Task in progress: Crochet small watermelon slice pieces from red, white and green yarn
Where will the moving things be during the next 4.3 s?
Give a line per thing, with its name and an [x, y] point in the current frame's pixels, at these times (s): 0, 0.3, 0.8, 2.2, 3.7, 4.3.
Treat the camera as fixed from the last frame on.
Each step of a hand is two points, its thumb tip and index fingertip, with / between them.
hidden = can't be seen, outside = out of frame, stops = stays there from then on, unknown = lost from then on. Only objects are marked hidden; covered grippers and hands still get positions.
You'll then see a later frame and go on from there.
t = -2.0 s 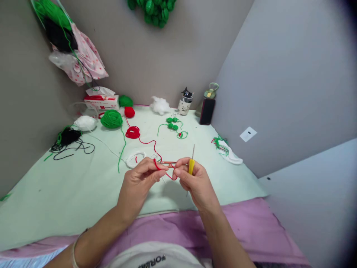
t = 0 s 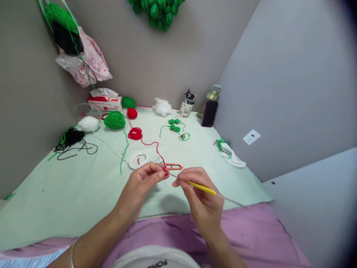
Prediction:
yellow-handled crochet hook: [203, 188] [184, 217] [200, 202] [215, 177] [211, 190] [208, 175]
red yarn crochet piece: [166, 172] [167, 173] [171, 174] [183, 176] [174, 175] [170, 173]
left hand: [168, 170]/[164, 174] [170, 171]/[166, 176] [173, 173]/[170, 178] [151, 148]/[159, 164] [178, 172]/[175, 155] [174, 170]/[172, 153]
right hand: [182, 182]/[178, 179] [176, 193]/[165, 182] [181, 186]/[173, 178] [199, 170]/[191, 173] [190, 181]/[181, 180] [193, 173]/[183, 173]

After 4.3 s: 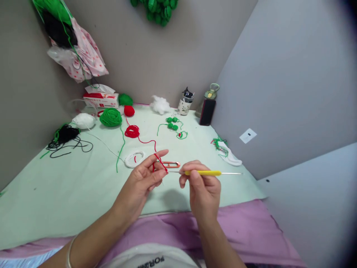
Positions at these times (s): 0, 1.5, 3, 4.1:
yellow-handled crochet hook: [204, 173] [207, 175] [193, 191] [205, 170]
left hand: [170, 168]/[168, 151] [171, 167]/[172, 158] stops
right hand: [189, 171]/[179, 170] [191, 172]/[181, 170] [177, 177]/[169, 172] [193, 170]/[182, 171]

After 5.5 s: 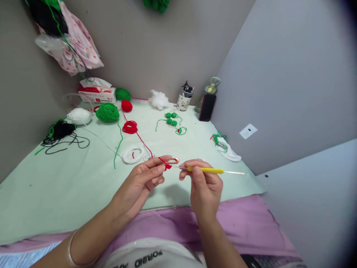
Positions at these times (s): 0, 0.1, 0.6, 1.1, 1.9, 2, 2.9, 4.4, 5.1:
yellow-handled crochet hook: [206, 170] [207, 168] [198, 182] [200, 189] [206, 168] [202, 171] [206, 169] [195, 194] [204, 181]
red yarn crochet piece: [168, 167] [168, 167] [170, 168] [173, 171] [170, 169] [172, 169] [170, 170] [173, 172] [172, 170]
left hand: [168, 164]/[171, 158] [168, 164]/[170, 158] [171, 167]/[175, 159] [175, 170]/[176, 157] [172, 166]/[173, 157] [174, 169]/[175, 158] [171, 167]/[172, 160] [175, 168]/[174, 154] [172, 166]/[175, 158]
right hand: [195, 166]/[186, 166] [197, 163]/[188, 166] [183, 172]/[176, 166] [180, 172]/[174, 168] [189, 166]/[181, 167] [186, 166]/[178, 167] [192, 166]/[185, 166] [179, 173]/[173, 169] [184, 173]/[176, 168]

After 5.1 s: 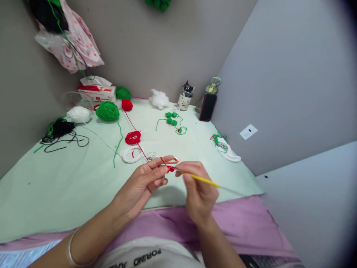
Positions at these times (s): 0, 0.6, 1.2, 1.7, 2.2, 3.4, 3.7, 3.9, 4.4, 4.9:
yellow-handled crochet hook: [203, 180] [181, 198] [204, 169] [194, 187] [207, 168] [192, 167] [198, 166] [198, 170] [193, 177] [193, 177]
red yarn crochet piece: [171, 169] [167, 168] [168, 169] [171, 171] [169, 170] [173, 172] [179, 168] [176, 170] [169, 169] [169, 168]
left hand: [171, 166]/[174, 158] [172, 165]/[175, 158] [167, 163]/[169, 159] [173, 168]/[169, 150] unknown
right hand: [183, 172]/[175, 168] [174, 176]/[165, 169] [192, 165]/[185, 166] [176, 173]/[169, 168] [194, 164]/[186, 165] [176, 167]/[180, 165] [181, 164]/[186, 163] [176, 165]/[182, 164] [171, 166]/[175, 166] [169, 167]/[174, 168]

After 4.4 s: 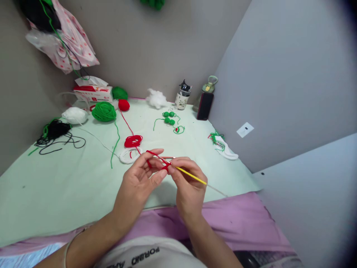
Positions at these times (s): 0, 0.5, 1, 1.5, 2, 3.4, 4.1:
yellow-handled crochet hook: [191, 176] [190, 176] [189, 175] [187, 183] [188, 176] [197, 177] [184, 202]
red yarn crochet piece: [167, 169] [166, 168] [166, 169] [165, 169] [163, 169] [157, 172] [161, 168]
left hand: [166, 167]/[162, 152] [158, 158]/[156, 150] [158, 157]/[156, 151] [165, 165]/[163, 153] [163, 164]/[165, 154] [158, 164]/[159, 150] [163, 164]/[164, 153]
right hand: [168, 166]/[172, 165] [167, 167]/[171, 167] [167, 165]/[171, 166] [166, 169]/[169, 169] [166, 166]/[169, 167] [177, 173]/[166, 173] [171, 179]/[159, 173]

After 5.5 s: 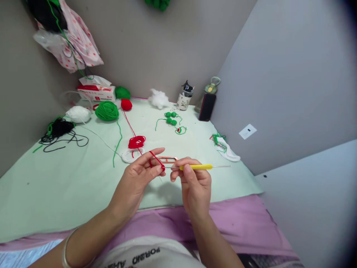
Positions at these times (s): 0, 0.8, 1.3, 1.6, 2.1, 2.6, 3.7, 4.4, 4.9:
yellow-handled crochet hook: [197, 167] [195, 170] [197, 163] [197, 163] [197, 163] [196, 164] [184, 190] [201, 175] [200, 174]
right hand: [183, 165]/[176, 166] [178, 166]/[172, 166] [189, 160]/[179, 165] [189, 160]/[179, 166] [188, 161]/[179, 166] [186, 161]/[178, 165] [171, 171]/[164, 166] [183, 172]/[172, 168] [182, 170]/[174, 168]

